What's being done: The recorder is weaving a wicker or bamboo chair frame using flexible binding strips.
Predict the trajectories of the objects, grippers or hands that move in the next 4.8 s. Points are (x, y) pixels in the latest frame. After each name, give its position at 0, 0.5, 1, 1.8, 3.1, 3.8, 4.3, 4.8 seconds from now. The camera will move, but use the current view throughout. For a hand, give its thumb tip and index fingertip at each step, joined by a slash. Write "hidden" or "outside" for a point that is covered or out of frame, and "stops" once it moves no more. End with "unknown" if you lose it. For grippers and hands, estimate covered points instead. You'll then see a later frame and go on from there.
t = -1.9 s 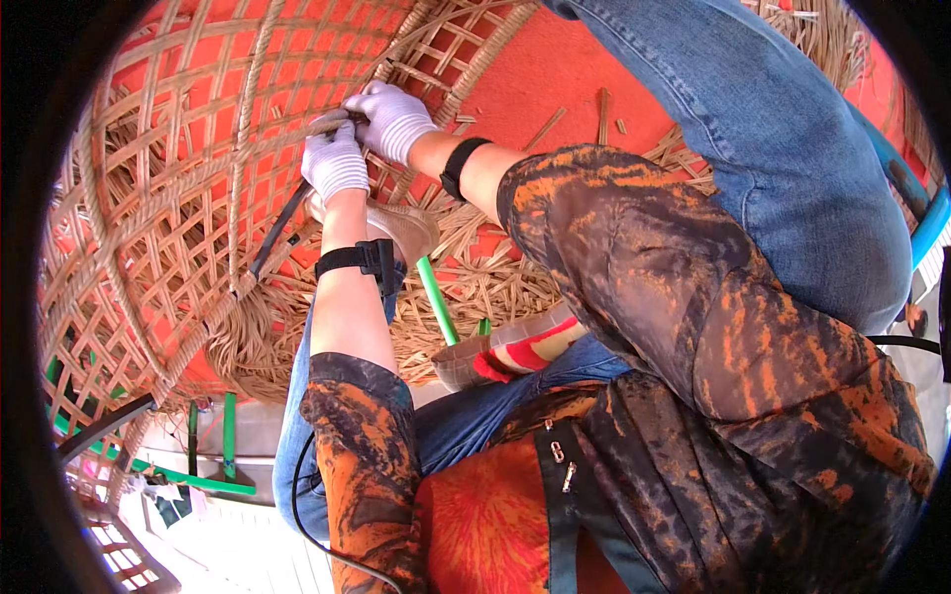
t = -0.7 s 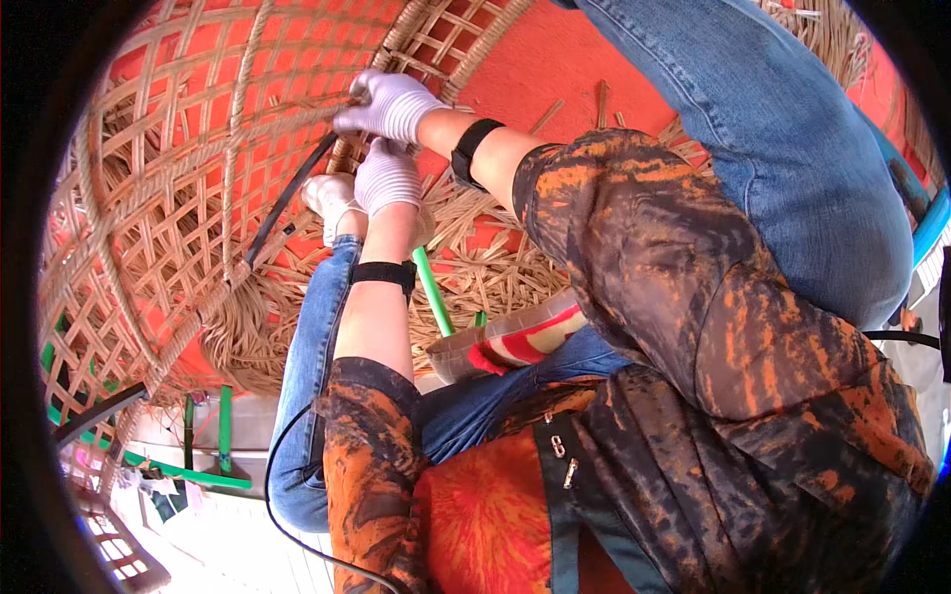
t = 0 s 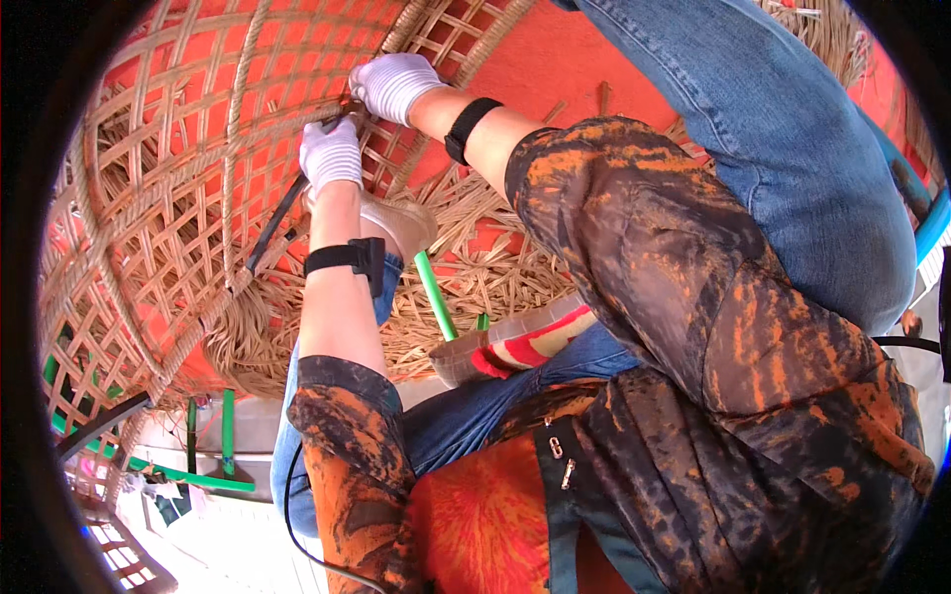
right hand: (359, 94)/(356, 89) (349, 87)/(352, 72) (353, 108)/(348, 97) (346, 129)/(344, 110) (361, 89)/(370, 80) (364, 95)/(358, 91) (355, 110)/(344, 93) (350, 115)/(341, 106)

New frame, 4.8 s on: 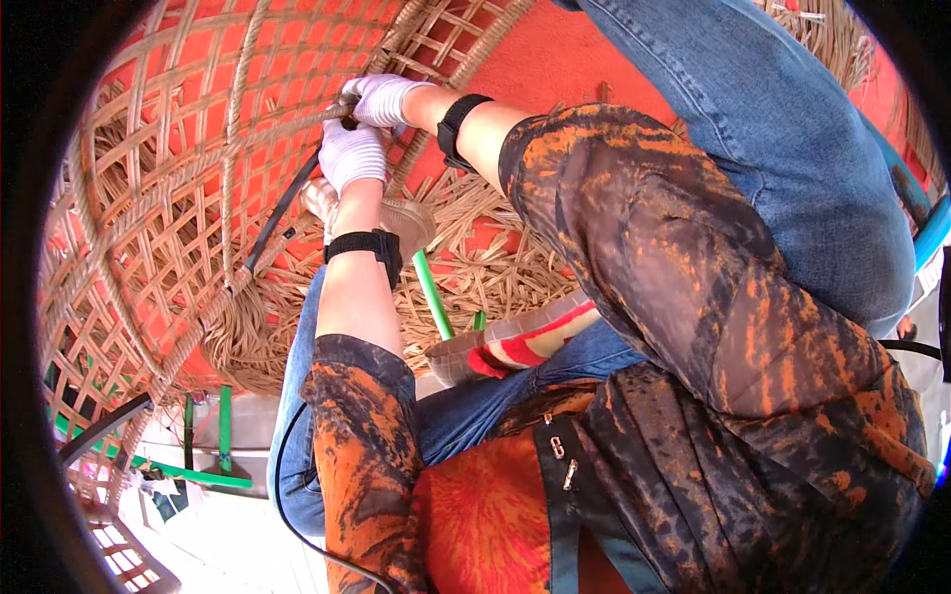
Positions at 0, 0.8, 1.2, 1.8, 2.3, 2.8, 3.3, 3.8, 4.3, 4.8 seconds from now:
tan binding strip: (342, 108) (345, 116) (474, 203) (356, 103) (346, 106) (349, 103) (410, 37) (377, 68) stops
left hand: (366, 120)/(346, 118) (366, 125)/(355, 124) (490, 224)/(475, 233) (357, 102)/(344, 109) (352, 99)/(338, 113) (352, 103)/(345, 107) stops
right hand: (352, 117)/(344, 107) (355, 118)/(347, 101) (381, 108)/(380, 99) (380, 103)/(385, 91) (356, 76)/(357, 66) (371, 96)/(361, 90) (359, 107)/(352, 98) (374, 52)/(393, 49) (397, 31)/(411, 29) (396, 16)/(409, 17)

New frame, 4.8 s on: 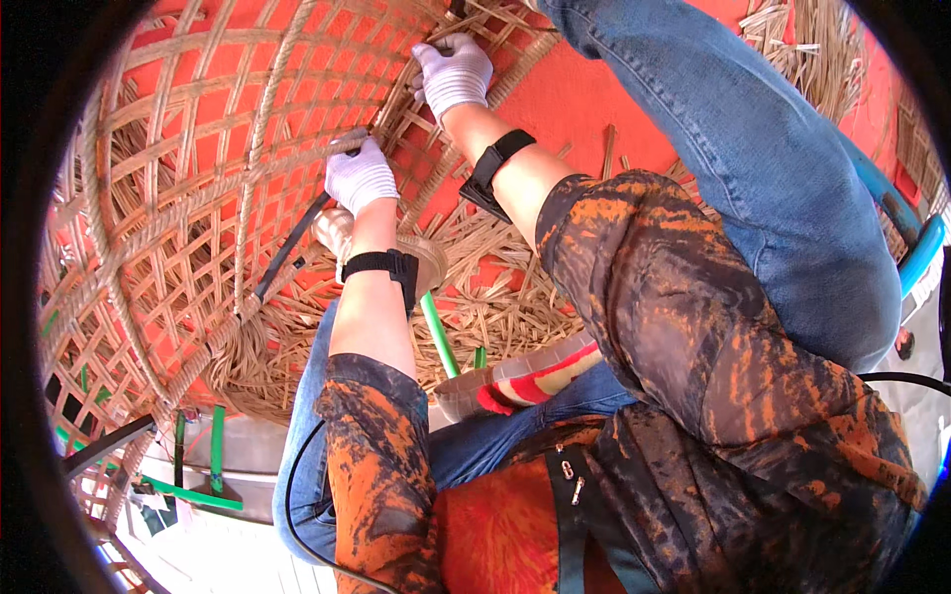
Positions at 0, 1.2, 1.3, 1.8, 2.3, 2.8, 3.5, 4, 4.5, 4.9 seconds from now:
tan binding strip: (395, 92) (335, 143) (334, 148) (311, 204) (303, 211) (359, 149) (354, 139) (362, 140) stops
left hand: (367, 133)/(363, 132) (334, 146)/(346, 125) (330, 153)/(342, 140) (297, 226)/(294, 231) (382, 219)/(364, 222) (348, 156)/(344, 157) (347, 146)/(342, 155) (350, 145)/(347, 156) (346, 144)/(339, 153) (350, 147)/(361, 157)
right hand: (418, 45)/(430, 47) (338, 157)/(337, 137) (330, 162)/(332, 141) (362, 127)/(355, 118) (349, 166)/(352, 181) (365, 164)/(370, 162) (369, 130)/(377, 125) (375, 121)/(373, 116) (364, 120)/(366, 115) (370, 113)/(372, 108)

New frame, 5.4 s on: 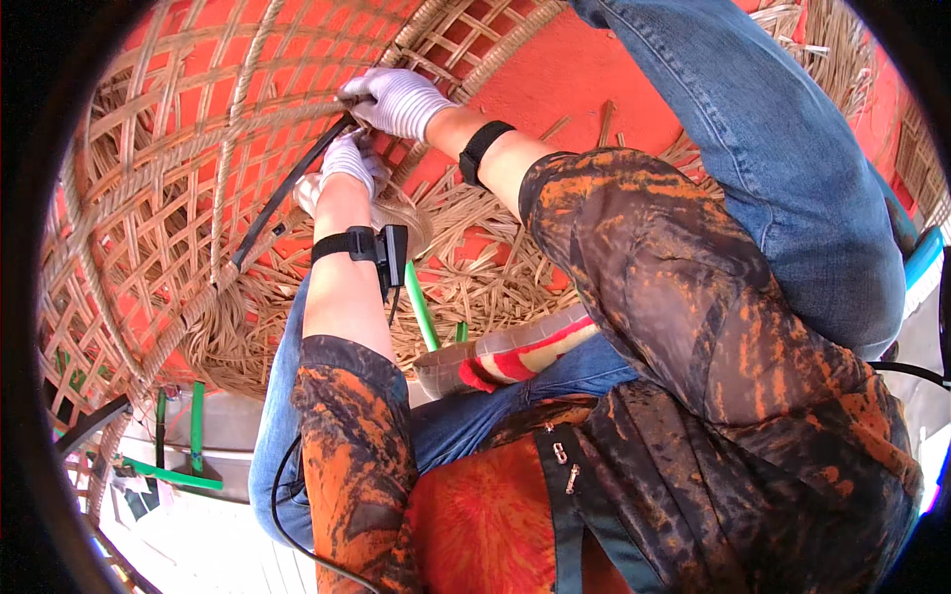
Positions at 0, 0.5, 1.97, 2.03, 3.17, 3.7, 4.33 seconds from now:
tan binding strip: (357, 116) (358, 127) (380, 78) (384, 73) (408, 105) (344, 77) (364, 96)
left hand: (352, 126)/(361, 139) (375, 145)/(365, 150) (369, 97)/(363, 98) (371, 107)/(367, 104) (435, 125)/(429, 115) (395, 135)/(376, 123) (400, 108)/(379, 103)
right hand: (354, 104)/(342, 92) (356, 111)/(353, 98) (425, 61)/(426, 51) (432, 59)/(436, 49) (380, 108)/(396, 104) (353, 72)/(359, 65) (359, 93)/(361, 84)

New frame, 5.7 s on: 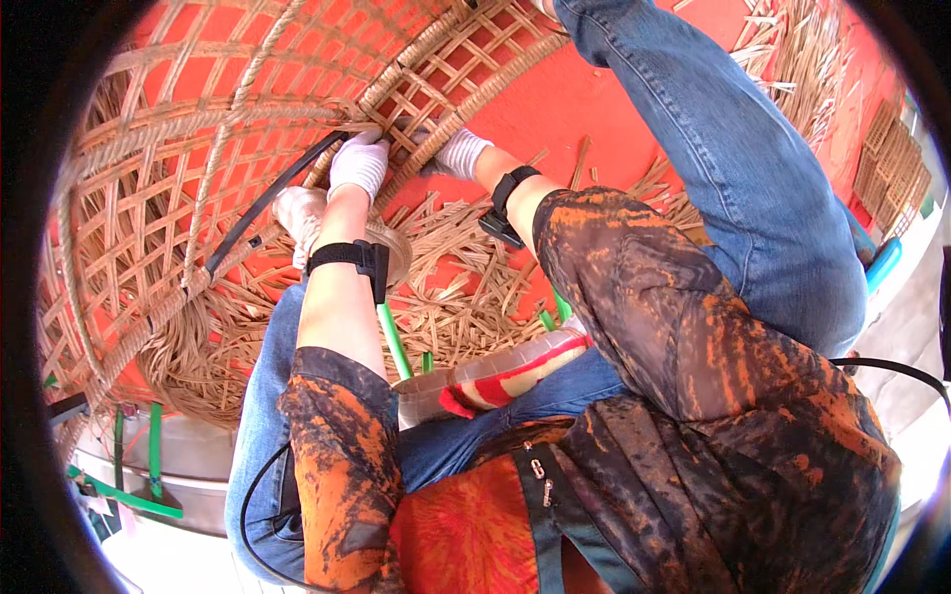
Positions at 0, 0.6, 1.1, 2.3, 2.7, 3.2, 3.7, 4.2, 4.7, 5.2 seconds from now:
tan binding strip: (371, 128) (351, 134) (337, 144) hidden hidden hidden hidden hidden hidden hidden
left hand: (371, 153)/(364, 146) (358, 140)/(343, 153) (368, 149)/(368, 171) (259, 179)/(261, 167) (126, 415)/(120, 314) unknown
right hand: (388, 167)/(377, 157) (388, 151)/(379, 155) (389, 159)/(387, 159) (452, 133)/(452, 122) (254, 128)/(260, 100) unknown

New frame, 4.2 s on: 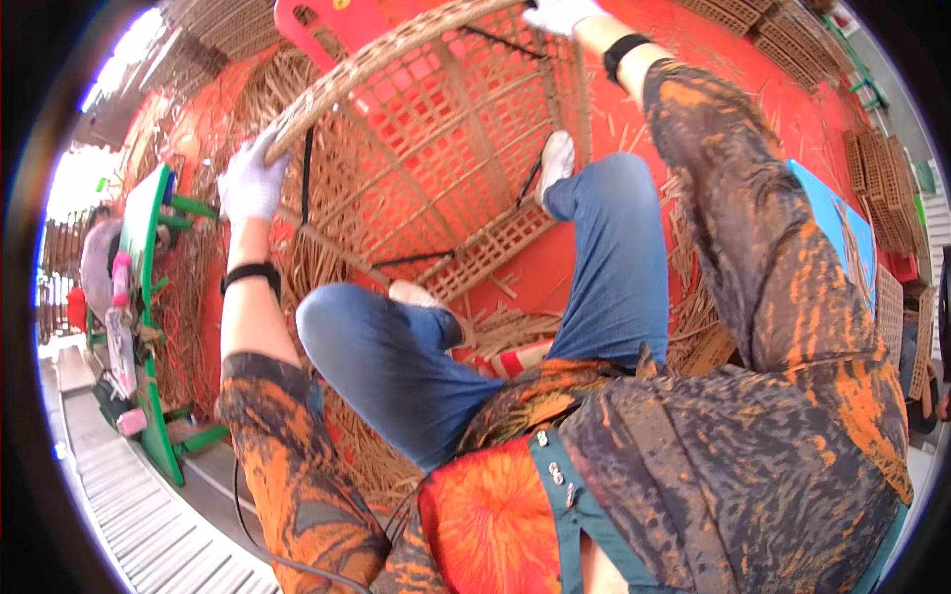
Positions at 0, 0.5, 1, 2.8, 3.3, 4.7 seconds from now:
woven wicker chair frame: (423, 148) (459, 138) (441, 127) (456, 97) stops
tan weaving strip: hidden hidden hidden (448, 30) (460, 31) (427, 28)
left hand: (291, 150)/(280, 124) (311, 131)/(301, 115) (274, 145)/(256, 120) (448, 25)/(449, 22) (449, 15)/(459, 25) (407, 24)/(386, 30)
right hand: (540, 10)/outside (565, 6)/outside (465, 46)/(475, 35) (464, 33)/(459, 32) (472, 34)/(469, 35) (460, 45)/(464, 58)

